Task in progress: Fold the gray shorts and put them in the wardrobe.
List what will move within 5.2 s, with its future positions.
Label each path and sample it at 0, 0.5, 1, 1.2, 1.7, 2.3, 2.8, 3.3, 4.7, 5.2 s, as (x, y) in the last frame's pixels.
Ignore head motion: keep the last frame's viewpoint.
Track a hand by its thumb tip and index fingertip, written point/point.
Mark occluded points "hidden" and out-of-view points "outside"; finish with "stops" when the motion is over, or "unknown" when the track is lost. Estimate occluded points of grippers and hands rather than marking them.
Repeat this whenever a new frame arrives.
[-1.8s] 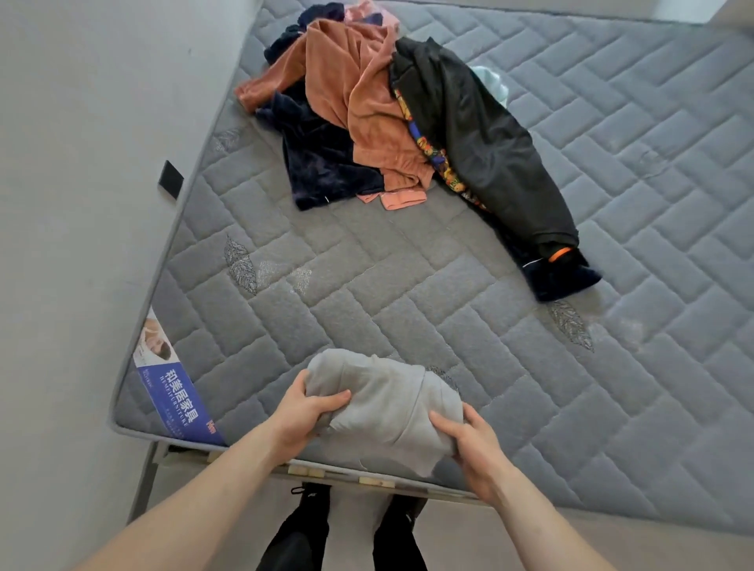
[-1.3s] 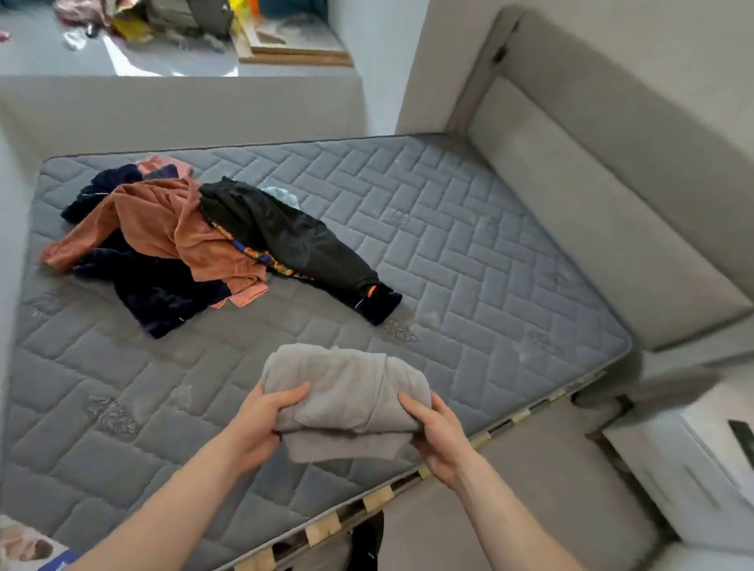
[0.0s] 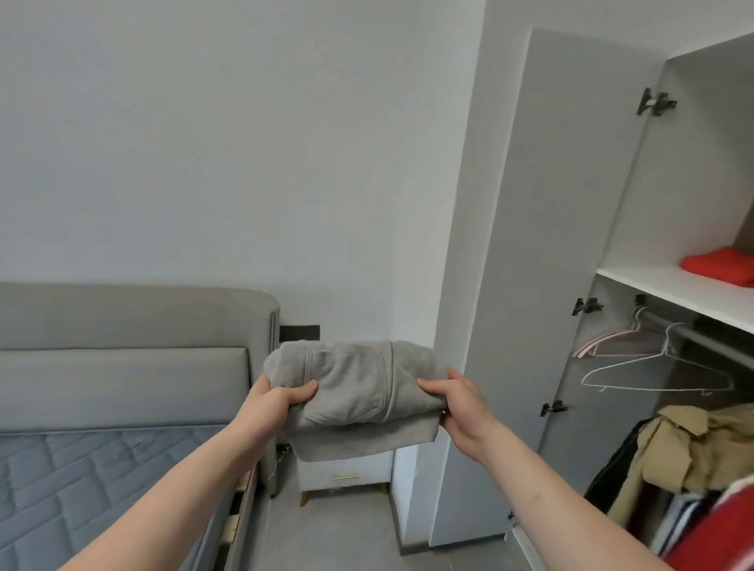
gray shorts: (357, 394) (463, 300) (539, 273) (578, 266) (702, 254) (750, 266) outside outside outside outside
left hand: (317, 385)/(306, 366) (433, 304)/(428, 293) (527, 278)/(526, 270) (562, 272)/(571, 271) (673, 259)/(677, 261) (749, 287)/(731, 266) (715, 285)/(728, 269) (717, 292)/(716, 286) (707, 287)/(699, 285) (601, 297)/(608, 285)
right hand: (417, 387)/(411, 370) (514, 329)/(515, 315) (616, 305)/(624, 296) (662, 292)/(670, 288) outside outside outside outside outside (659, 285)/(657, 268)

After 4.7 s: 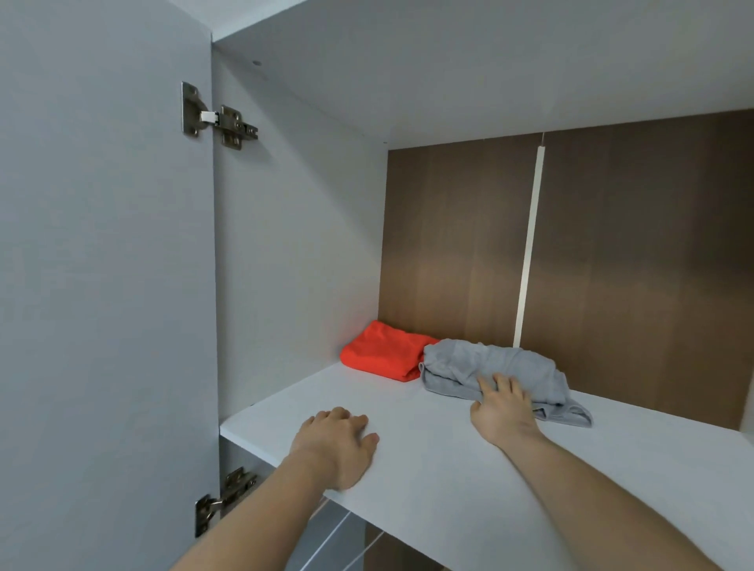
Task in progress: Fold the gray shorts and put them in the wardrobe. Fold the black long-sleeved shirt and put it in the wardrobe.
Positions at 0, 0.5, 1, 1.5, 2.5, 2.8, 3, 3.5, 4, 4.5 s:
gray shorts: (495, 374) (495, 394) hidden hidden hidden hidden hidden hidden hidden hidden
left hand: (373, 428)/(364, 413) outside/(206, 530) unknown
right hand: (480, 402)/(482, 374) (307, 479)/(300, 431) unknown

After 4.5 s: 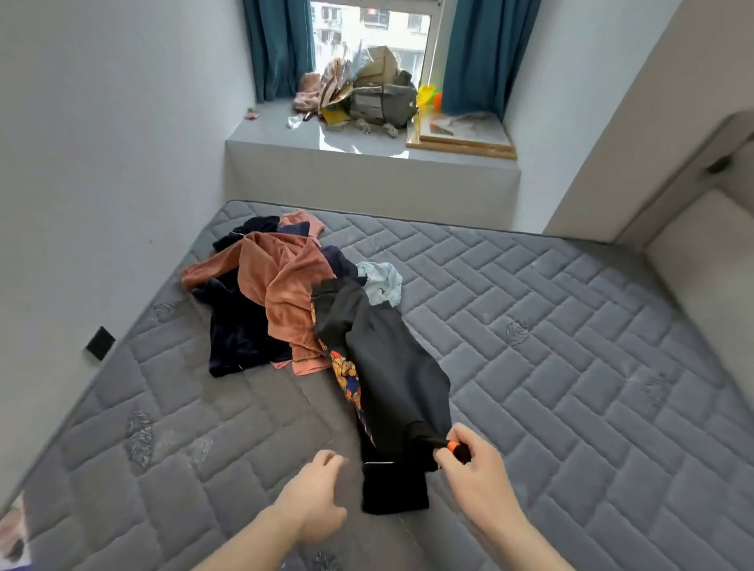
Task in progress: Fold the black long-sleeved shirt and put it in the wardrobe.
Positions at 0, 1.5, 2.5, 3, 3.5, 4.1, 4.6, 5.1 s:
black long-sleeved shirt with patterned sleeve: (389, 371) (441, 528) (318, 553) outside outside outside outside outside
left hand: (340, 508)/(346, 459) outside (203, 562)/(211, 547) (250, 550)/(288, 489) outside outside outside outside
right hand: (441, 461)/(460, 466) (678, 515)/outside outside unknown

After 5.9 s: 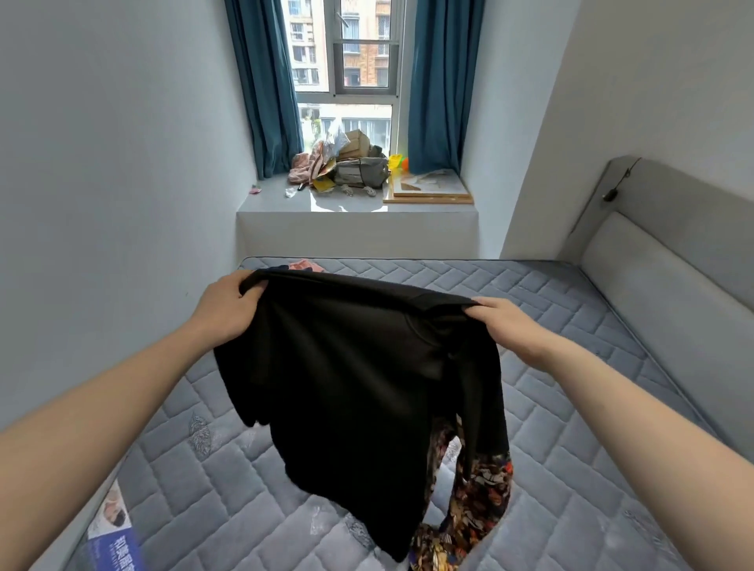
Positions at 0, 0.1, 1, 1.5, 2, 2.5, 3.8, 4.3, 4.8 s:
black long-sleeved shirt with patterned sleeve: (359, 400) (363, 393) (325, 474) (293, 434) (313, 455) (317, 460) (320, 479) (307, 475) (295, 452)
left hand: (263, 280)/(266, 289) (260, 276)/(265, 288) (186, 424)/(179, 438) (197, 380)/(193, 385) (279, 511)/(274, 486) (298, 539)/(285, 496) outside (224, 488)/(207, 478) (224, 437)/(224, 432)
right hand: (465, 307)/(449, 318) (486, 300)/(472, 328) (398, 320)/(402, 351) (342, 323)/(343, 333) (369, 489)/(402, 477) (474, 426)/(476, 420) (376, 511)/(387, 495) (335, 480)/(341, 456) (313, 485)/(321, 460)

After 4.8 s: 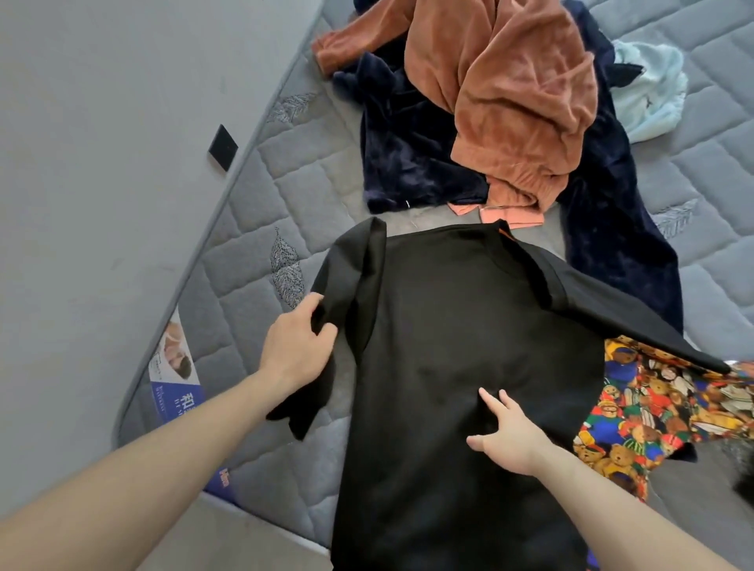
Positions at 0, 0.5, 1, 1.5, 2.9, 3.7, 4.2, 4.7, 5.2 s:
black long-sleeved shirt with patterned sleeve: (459, 394) (485, 427) (505, 435) (517, 405) (541, 450) (487, 450) (468, 420) (479, 442) (459, 430)
left hand: (327, 324)/(327, 310) (439, 519)/(454, 485) (484, 415)/(483, 358) (503, 438)/(503, 352) (529, 378)/(516, 376) (525, 384)/(507, 388) (515, 382)/(504, 365) (452, 485)/(415, 451) outside/(500, 562)
right hand: (470, 435)/(481, 384) (499, 433)/(493, 419) (626, 419)/(637, 404) outside (651, 528)/(615, 482) (550, 528)/(535, 498) (507, 433)/(528, 400) (629, 530)/(665, 521) outside/(532, 552)

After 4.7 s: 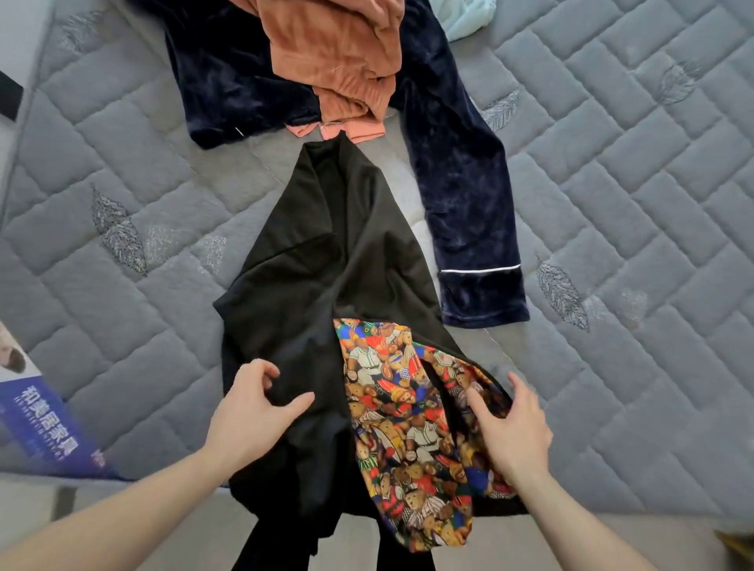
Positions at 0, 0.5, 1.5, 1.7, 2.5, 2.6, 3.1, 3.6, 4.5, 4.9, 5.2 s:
black long-sleeved shirt with patterned sleeve: (353, 353) (339, 349) (343, 359) (346, 333) (339, 314) (338, 312) (343, 300) (334, 327) (337, 344) (339, 349) (316, 350)
left hand: (314, 393)/(279, 375) (369, 491)/(381, 447) (264, 444)/(267, 452) (264, 379)/(271, 369) (239, 332)/(218, 341) (240, 326)/(222, 317) (309, 195)/(278, 170) (253, 270)/(306, 265) (359, 380)/(376, 328) (351, 380)/(364, 333) (340, 365)/(342, 343)
right hand: (472, 386)/(506, 373) (385, 478)/(409, 431) (425, 471)/(451, 445) (433, 388)/(450, 370) (401, 297)/(415, 307) (393, 292)/(421, 287) (369, 198)/(407, 179) (439, 255)/(406, 246) (395, 339)/(453, 318) (395, 341)/(410, 314) (345, 348)/(365, 295)

